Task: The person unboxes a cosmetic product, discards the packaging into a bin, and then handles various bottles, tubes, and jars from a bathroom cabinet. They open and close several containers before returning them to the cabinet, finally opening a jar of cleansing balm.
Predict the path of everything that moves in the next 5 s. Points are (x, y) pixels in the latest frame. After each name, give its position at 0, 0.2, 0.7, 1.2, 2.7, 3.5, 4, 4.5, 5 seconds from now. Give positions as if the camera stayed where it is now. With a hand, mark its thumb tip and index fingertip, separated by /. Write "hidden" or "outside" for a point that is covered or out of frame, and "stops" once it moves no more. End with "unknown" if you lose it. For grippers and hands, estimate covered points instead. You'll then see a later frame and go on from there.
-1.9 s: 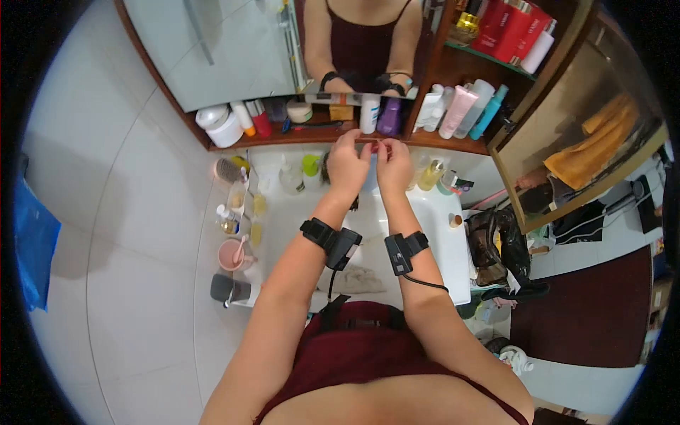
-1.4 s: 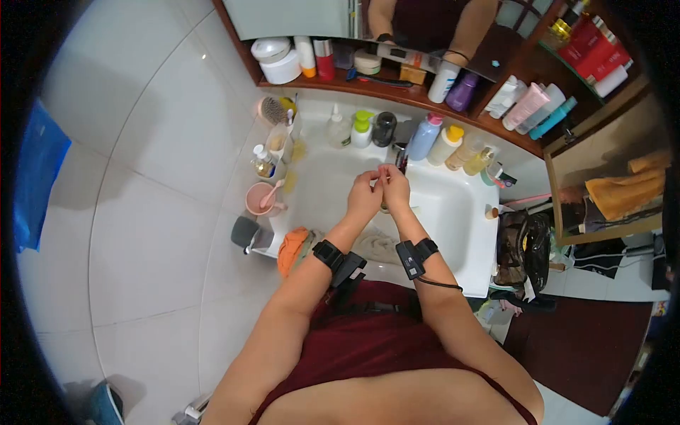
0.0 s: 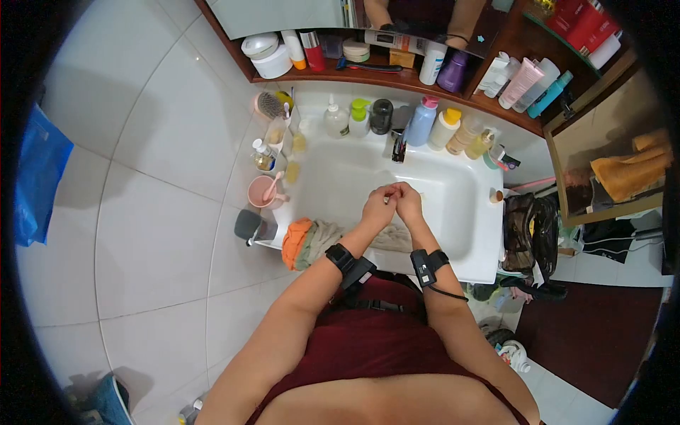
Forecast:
mirrored wooden cabinet door: (351, 14) (351, 14) (351, 14) (351, 14) (351, 14) outside outside hidden hidden
left hand: (394, 196)/(392, 190) (398, 197)/(396, 191) (422, 201)/(420, 194) (452, 207)/(449, 200) (485, 162)/(482, 158) (425, 82)/(424, 77) (421, 154)/(403, 118) (382, 156)/(356, 128) (323, 150)/(296, 125)
right hand: (395, 192)/(392, 188) (398, 192)/(395, 188) (426, 197)/(422, 193) (453, 202)/(451, 198) (489, 156)/(484, 153) (467, 67)/(468, 59) (446, 154)/(443, 142) (390, 221)/(370, 220) (331, 261)/(293, 265)

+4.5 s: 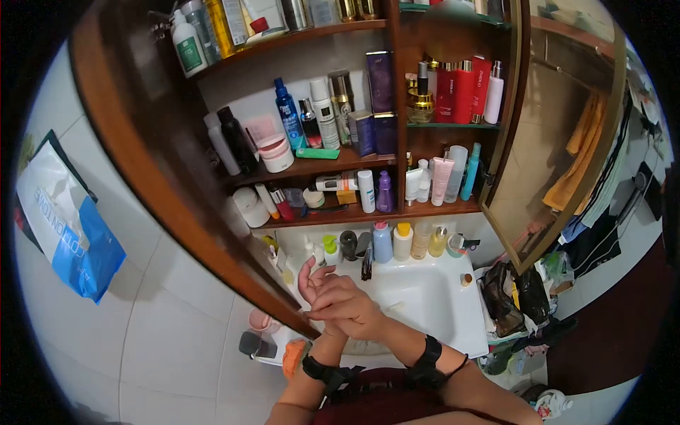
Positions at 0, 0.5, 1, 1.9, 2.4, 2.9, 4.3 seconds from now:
mirrored wooden cabinet door: (159, 165) (128, 198) (114, 200) (107, 192) stops
left hand: (325, 277)/(309, 262) (292, 280)/(272, 264) (292, 276)/(275, 261) (296, 262)/(291, 243) (317, 246)/(312, 230) (321, 229)/(319, 212) (306, 229)/(300, 212)
right hand: (331, 316)/(314, 316) (298, 345)/(270, 344) (272, 357)/(241, 353) (284, 310)/(257, 296) (341, 236)/(332, 220) (336, 222)/(327, 207) (310, 222)/(303, 205)

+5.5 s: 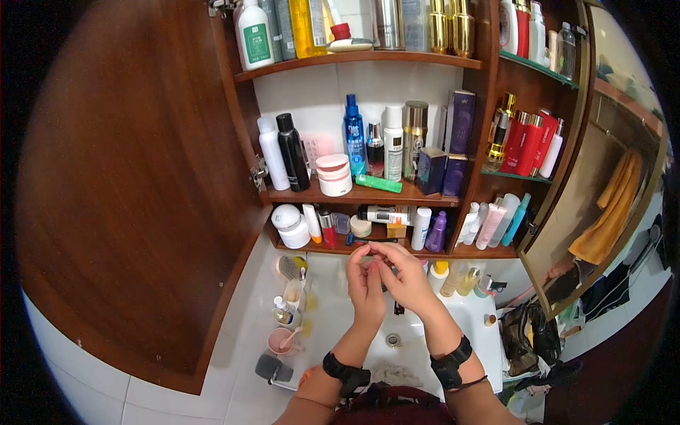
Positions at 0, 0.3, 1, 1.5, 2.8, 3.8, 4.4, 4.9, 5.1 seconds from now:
white and pink cleansing balm jar: (334, 175) (334, 175) (334, 175) (332, 173) (411, 312) (354, 220) (371, 233) (379, 218) (383, 220)
left hand: (373, 265)/(369, 248) (369, 264)/(363, 248) (342, 212)/(324, 196) (346, 182)/(308, 162) (391, 357)/(338, 350) (372, 241)/(328, 207) (381, 261)/(355, 209) (345, 221)/(368, 204) (353, 225)/(378, 216)
right hand: (381, 263)/(375, 244) (375, 261)/(369, 242) (351, 185)/(355, 163) (344, 158)/(342, 150) (564, 263)/(525, 162) (349, 256)/(352, 224) (369, 256)/(372, 208) (381, 239)/(395, 188) (379, 239)/(396, 182)

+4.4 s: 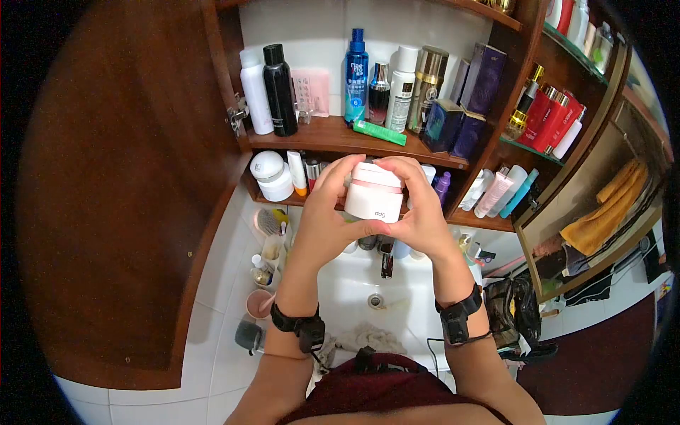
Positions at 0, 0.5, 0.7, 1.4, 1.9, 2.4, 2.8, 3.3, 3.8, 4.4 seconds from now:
white and pink cleansing balm jar: (375, 192) (387, 175) (391, 177) (392, 178) (389, 179) (388, 179) (388, 178) (387, 178) (384, 178) (349, 150)
left hand: (391, 230)/(358, 161) (347, 176)/(373, 156) (355, 181)/(382, 171) (354, 177)/(384, 172) stops
right hand: (372, 221)/(382, 162) (389, 200)/(415, 141) (386, 201)/(418, 133) (378, 203)/(423, 134) (377, 203)/(420, 136) (377, 203)/(418, 135) (374, 202)/(417, 135) (374, 202)/(416, 135) (374, 202)/(412, 134) (365, 174)/(373, 132)

